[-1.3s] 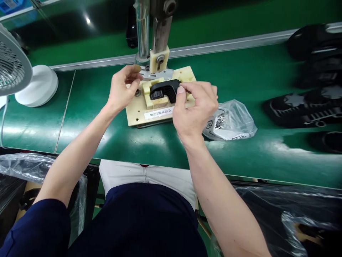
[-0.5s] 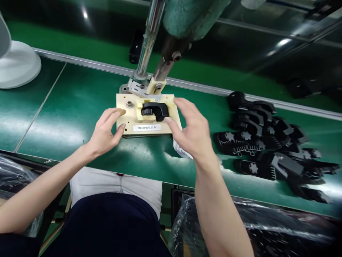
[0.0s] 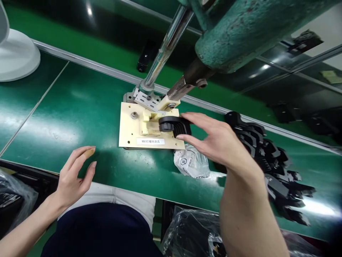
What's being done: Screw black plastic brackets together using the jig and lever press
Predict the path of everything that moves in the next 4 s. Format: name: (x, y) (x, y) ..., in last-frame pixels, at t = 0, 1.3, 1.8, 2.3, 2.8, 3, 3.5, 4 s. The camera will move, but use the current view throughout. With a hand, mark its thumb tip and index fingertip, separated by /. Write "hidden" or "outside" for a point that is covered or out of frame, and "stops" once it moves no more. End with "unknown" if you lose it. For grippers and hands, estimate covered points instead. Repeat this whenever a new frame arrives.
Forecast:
black L-shaped clamp bracket with knob: (175, 124) (140, 167) (115, 153) (108, 149) (108, 150) (107, 149) (106, 149) (99, 145)
left hand: (93, 160)/(98, 148) (134, 173)/(138, 158) (108, 161)/(106, 146) (100, 159)/(96, 141) (99, 159)/(96, 143) (99, 159)/(95, 141) (97, 158)/(91, 143) (90, 152)/(78, 137)
right hand: (177, 134)/(176, 114) (144, 177)/(142, 154) (129, 149)/(149, 145) (123, 139)/(148, 142) (134, 141)/(150, 147) (160, 135)/(166, 151) (168, 138)/(160, 128) (175, 135)/(177, 121)

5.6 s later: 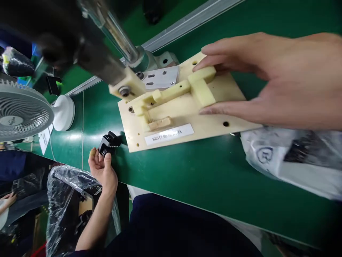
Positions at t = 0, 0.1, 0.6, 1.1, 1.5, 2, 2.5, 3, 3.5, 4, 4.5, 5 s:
black L-shaped clamp bracket with knob: (110, 143) (105, 144) (113, 155) (142, 125) (147, 118) (149, 122) stops
small metal screw: hidden hidden hidden hidden hidden hidden (248, 157) (213, 180) (189, 216) (164, 212) (155, 207) (148, 204)
left hand: (108, 152)/(94, 146) (105, 153)/(91, 148) (124, 160)/(96, 144) (148, 131)/(136, 103) (121, 139)/(108, 119) (118, 172)/(114, 163) (126, 172)/(123, 166) (126, 172)/(125, 168) (137, 184)/(138, 180) (159, 222)/(165, 229) (150, 202)/(153, 206) (144, 198)/(140, 180)
right hand: (198, 94)/(215, 42) (196, 113)/(191, 49) (180, 117)/(183, 64) (157, 133)/(146, 110) (153, 129)/(149, 108) (206, 202)/(187, 195) (247, 169)/(239, 148) (220, 195)/(211, 177) (193, 219)/(183, 224) (163, 204)/(162, 199) (154, 201)/(153, 185) (149, 212)/(142, 201)

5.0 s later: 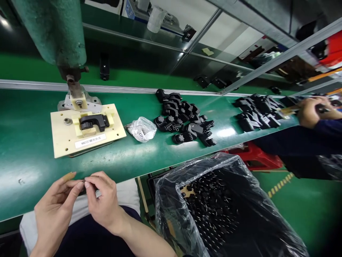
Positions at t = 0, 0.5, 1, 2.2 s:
left hand: (81, 179)/(74, 173) (80, 187)/(73, 177) (71, 161)/(66, 154) (82, 103)/(64, 81)
right hand: (88, 181)/(81, 180) (87, 187)/(83, 190) (92, 146)/(89, 150) (84, 103)/(83, 107)

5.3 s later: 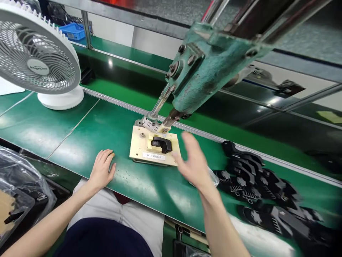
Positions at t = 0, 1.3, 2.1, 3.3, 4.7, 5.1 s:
black L-shaped clamp bracket with knob: (162, 143) (125, 200) (161, 189) (169, 207) (127, 228) (99, 228)
black oblong plastic holder: hidden (199, 110) (158, 198) (148, 184) (99, 223) (98, 234)
left hand: (114, 162)/(117, 155) (108, 196)/(107, 183) (146, 220)/(138, 189) (149, 194)/(135, 167) (92, 220)/(86, 226) (93, 213)/(84, 231)

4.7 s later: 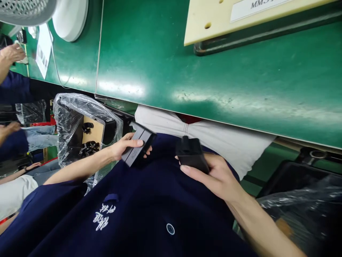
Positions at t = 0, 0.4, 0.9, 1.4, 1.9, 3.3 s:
black L-shaped clamp bracket with knob: (191, 154) (159, 147) (160, 148) (158, 149) (159, 154) (162, 145)
black oblong plastic holder: (138, 145) (145, 151) (147, 158) (146, 157) (146, 148) (166, 125)
left hand: (145, 142)/(147, 145) (150, 136)/(150, 148) (149, 140)/(152, 154) (147, 137)/(153, 152) (147, 133)/(149, 146) (159, 140)/(157, 136)
right hand: (179, 164)/(183, 167) (159, 155)/(163, 153) (162, 156)/(168, 154) (168, 151)/(170, 155) (162, 161)/(167, 160) (155, 161)/(161, 140)

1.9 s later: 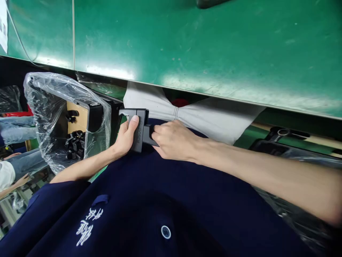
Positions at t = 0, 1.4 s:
black L-shaped clamp bracket with knob: (150, 136) (155, 124)
black oblong plastic holder: (136, 129) (160, 100)
left hand: (138, 112)/(139, 127) (151, 117)/(149, 115)
right hand: (154, 142)/(159, 142) (146, 141)/(154, 118)

